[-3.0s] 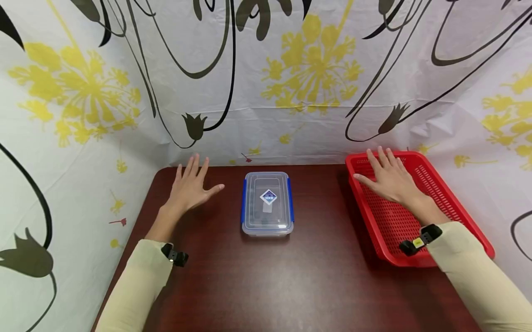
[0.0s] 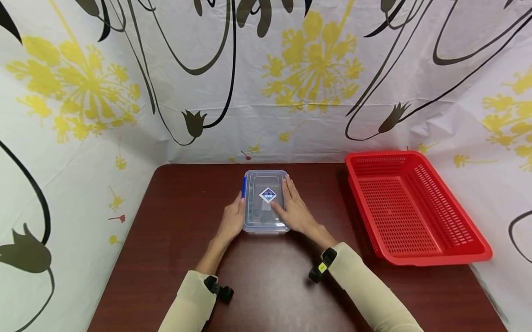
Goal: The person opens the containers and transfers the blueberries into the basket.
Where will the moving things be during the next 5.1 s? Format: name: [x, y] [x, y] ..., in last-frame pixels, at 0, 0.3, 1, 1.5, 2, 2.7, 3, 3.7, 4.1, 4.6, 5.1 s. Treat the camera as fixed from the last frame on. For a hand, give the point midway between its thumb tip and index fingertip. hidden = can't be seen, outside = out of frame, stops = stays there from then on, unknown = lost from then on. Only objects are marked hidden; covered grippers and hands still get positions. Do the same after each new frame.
left hand: [247, 194] [246, 194] [246, 201] [243, 195] [258, 186] [274, 197] [275, 198] unknown
right hand: [283, 191] [282, 190] [282, 190] [283, 190] [290, 189] [293, 191] [295, 191] [296, 194] [296, 201] [298, 194] [291, 203]

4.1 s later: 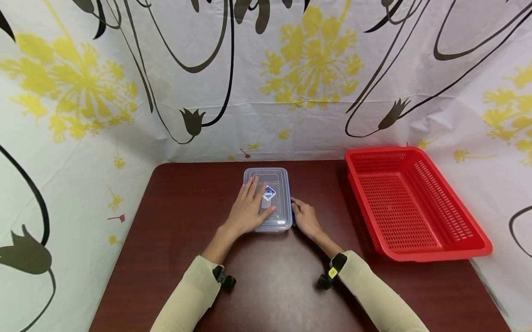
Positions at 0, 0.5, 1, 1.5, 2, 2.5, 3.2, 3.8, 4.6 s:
clear plastic lid with diamond label: [268, 197] [268, 197] [267, 197] [266, 198] [267, 197] [265, 192] [233, 182] [205, 191] [196, 204]
right hand: [296, 199] [298, 192] [291, 201] [288, 210] [289, 209] [287, 205] [257, 196] [226, 203] [212, 216]

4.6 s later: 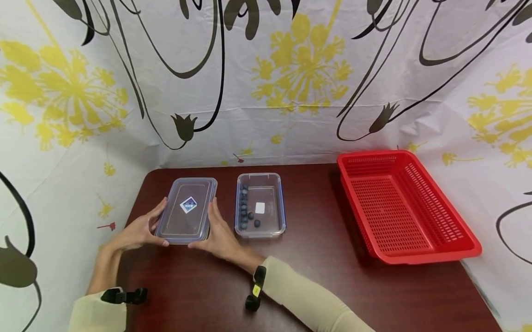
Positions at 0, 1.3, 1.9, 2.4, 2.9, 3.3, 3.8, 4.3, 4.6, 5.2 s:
left hand: [173, 220] [183, 224] [188, 213] [206, 209] [226, 207] [239, 207] [245, 205] stops
right hand: [205, 222] [210, 229] [212, 244] [242, 226] [266, 212] [268, 215] [265, 221] stops

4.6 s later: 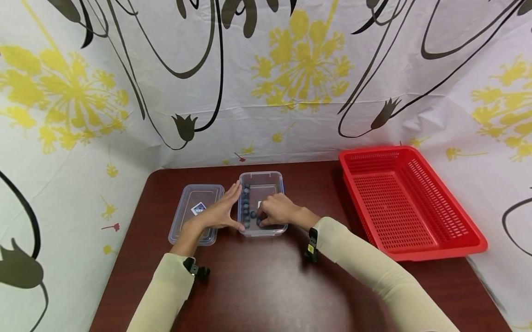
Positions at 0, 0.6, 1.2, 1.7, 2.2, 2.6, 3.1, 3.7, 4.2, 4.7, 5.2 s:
blueberry: [259, 222] [259, 220] [281, 197] [325, 172] [362, 172] [367, 183] [368, 187] stops
right hand: [264, 223] [264, 221] [286, 198] [330, 175] [367, 174] [372, 184] [371, 188] [362, 172] [317, 172] [281, 187] [262, 205]

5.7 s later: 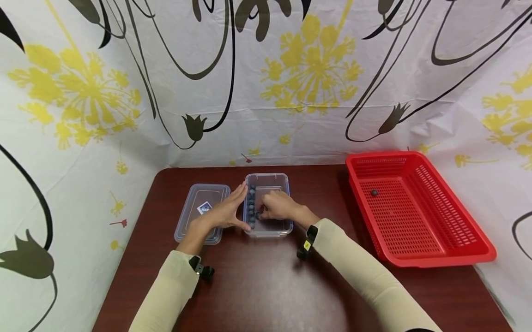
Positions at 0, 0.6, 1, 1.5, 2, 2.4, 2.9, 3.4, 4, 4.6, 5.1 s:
blueberry: [258, 215] [259, 215] [262, 210] [284, 192] [329, 174] [365, 173] [382, 185] [383, 193] stops
right hand: [264, 214] [264, 214] [266, 210] [289, 193] [334, 176] [370, 174] [387, 186] [387, 193] [382, 180] [324, 180] [287, 195]

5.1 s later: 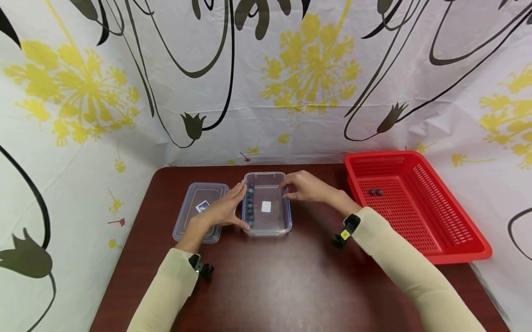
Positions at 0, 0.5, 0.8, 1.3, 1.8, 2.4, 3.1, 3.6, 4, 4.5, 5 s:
blueberry: [250, 223] [250, 223] [250, 223] [251, 226] [251, 225] [265, 208] [313, 185] [362, 175] [386, 184] [389, 194] [388, 197]
right hand: [286, 193] [266, 212] [259, 220] [256, 226] [257, 225] [272, 207] [318, 186] [367, 176] [391, 186] [394, 196] [394, 184]

